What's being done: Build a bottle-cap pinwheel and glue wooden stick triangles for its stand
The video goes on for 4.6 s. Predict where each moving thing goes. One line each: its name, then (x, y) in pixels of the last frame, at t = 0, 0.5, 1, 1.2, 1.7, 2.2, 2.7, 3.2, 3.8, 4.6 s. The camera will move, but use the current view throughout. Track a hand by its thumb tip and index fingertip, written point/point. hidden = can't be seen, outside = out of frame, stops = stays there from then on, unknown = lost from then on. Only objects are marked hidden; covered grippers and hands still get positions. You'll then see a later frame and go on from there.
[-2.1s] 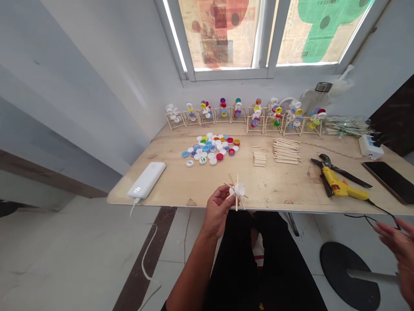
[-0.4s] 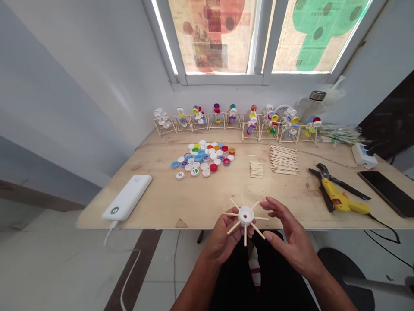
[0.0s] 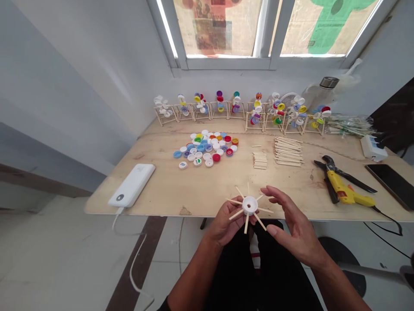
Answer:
white bottle-cap wheel with wooden spokes: (250, 206) (250, 201) (253, 204) (252, 200) (247, 194) (242, 190) (241, 191) (241, 190) stops
left hand: (247, 211)/(247, 207) (247, 204)/(250, 199) (250, 206)/(253, 203) (246, 202)/(252, 203) (240, 203)/(236, 191) (230, 199)/(231, 186) (230, 200)/(232, 200) (232, 200)/(234, 201) (234, 201)/(235, 200) (233, 198)/(234, 197)
right hand: (268, 224)/(268, 190) (261, 222)/(263, 193) (271, 202)/(265, 195) (269, 201)/(265, 197) (262, 195)/(259, 193) (256, 196)/(253, 196) (257, 198)/(254, 195) (259, 204)/(256, 195) (248, 215)/(240, 212) (257, 223)/(249, 212)

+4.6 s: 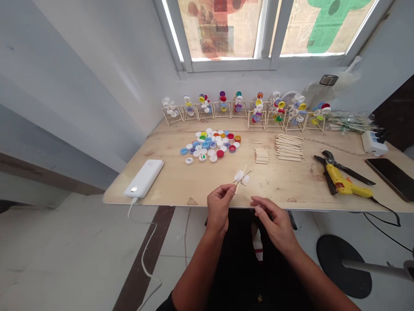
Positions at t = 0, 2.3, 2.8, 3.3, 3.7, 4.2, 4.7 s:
left hand: (236, 187)/(236, 187) (337, 287)/(349, 273) (209, 229)/(214, 191) (160, 196)/(127, 185) (216, 187)/(221, 181) (229, 186)/(229, 189) (236, 180)/(235, 183)
right hand: (257, 208)/(250, 199) (290, 236)/(270, 226) (201, 254)/(187, 207) (190, 279)/(167, 236) (283, 192)/(279, 185) (289, 183)/(286, 178) (293, 183)/(289, 179)

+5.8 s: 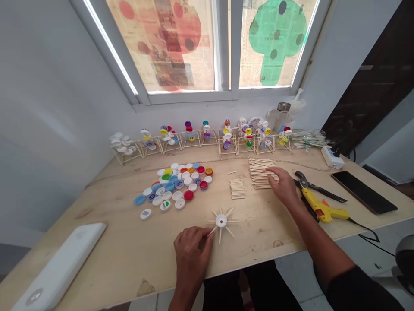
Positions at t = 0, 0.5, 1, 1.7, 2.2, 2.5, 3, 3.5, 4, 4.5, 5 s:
long wooden stick: hidden hidden hidden hidden hidden (268, 196) (268, 196) (270, 204) (242, 220) (229, 221) (218, 223)
right hand: (270, 176)/(265, 171) (264, 169)/(260, 165) (265, 176)/(262, 174) (269, 183)/(269, 182) (269, 190)/(268, 187) (278, 190)/(270, 187) (276, 190)/(273, 190) (273, 203)/(268, 201) (252, 221)/(246, 221) (240, 213)/(237, 218) (224, 219)/(223, 223)

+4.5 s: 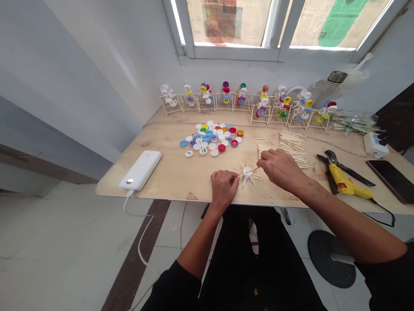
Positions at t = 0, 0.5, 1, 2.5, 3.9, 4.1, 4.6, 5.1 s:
white bottle-cap wheel with wooden spokes: (247, 173) (246, 173) (244, 174) (257, 190) (261, 195) (260, 194) (257, 192) (254, 190)
long wooden stick: (255, 169) (247, 168) (248, 170) (263, 188) (260, 193) (258, 193) (258, 191) (248, 191)
left hand: (238, 178)/(239, 180) (238, 178)/(239, 181) (239, 179)/(240, 180) (249, 189)/(250, 180) (249, 195)/(249, 190) (248, 194)/(248, 192) (247, 194)/(246, 191) (244, 193)/(244, 191)
right hand: (266, 165)/(262, 169) (252, 166)/(251, 169) (250, 165)/(248, 167) (276, 186)/(271, 184) (272, 192)/(266, 190) (274, 192)/(266, 189) (273, 192)/(265, 183) (271, 193)/(265, 186)

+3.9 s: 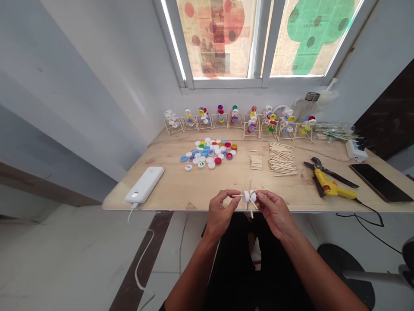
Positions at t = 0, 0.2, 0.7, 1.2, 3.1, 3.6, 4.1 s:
white bottle-cap wheel with wooden spokes: (250, 197) (249, 197) (246, 195) (244, 194) (171, 181) (157, 175) (159, 176)
long wooden stick: (249, 196) (247, 196) (247, 194) (239, 195) hidden hidden hidden
left hand: (239, 198)/(240, 194) (239, 197)/(239, 196) (237, 197)/(237, 195) (235, 197)/(236, 196) (161, 188)/(165, 186) (148, 182)/(152, 182) (155, 200)/(155, 191)

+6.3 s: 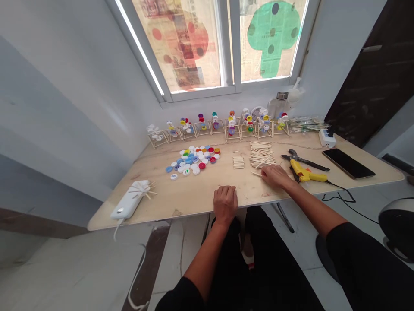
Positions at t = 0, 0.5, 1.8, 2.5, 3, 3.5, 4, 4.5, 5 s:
long wooden stick: (259, 175) (252, 178) (232, 180) (237, 183) (237, 184) (237, 183) (237, 181) (244, 176) (247, 179)
long wooden stick: hidden hidden (231, 182) (236, 185) (236, 186) (236, 184) (235, 182) (228, 183) (241, 184)
left hand: (233, 193)/(237, 190) (233, 194)/(237, 191) (230, 176)/(234, 176) (239, 183)/(238, 181) (238, 183)/(238, 181) (238, 183)/(238, 181) (237, 180)/(236, 178) (227, 180)/(228, 174) (242, 185)/(245, 185)
right hand: (265, 176)/(264, 178) (255, 182)/(255, 184) (254, 181)/(253, 184) (254, 180)/(254, 182) (254, 181)/(252, 184) (251, 185)/(250, 187) (245, 188)/(243, 189) (251, 182)/(251, 184) (248, 178)/(248, 180)

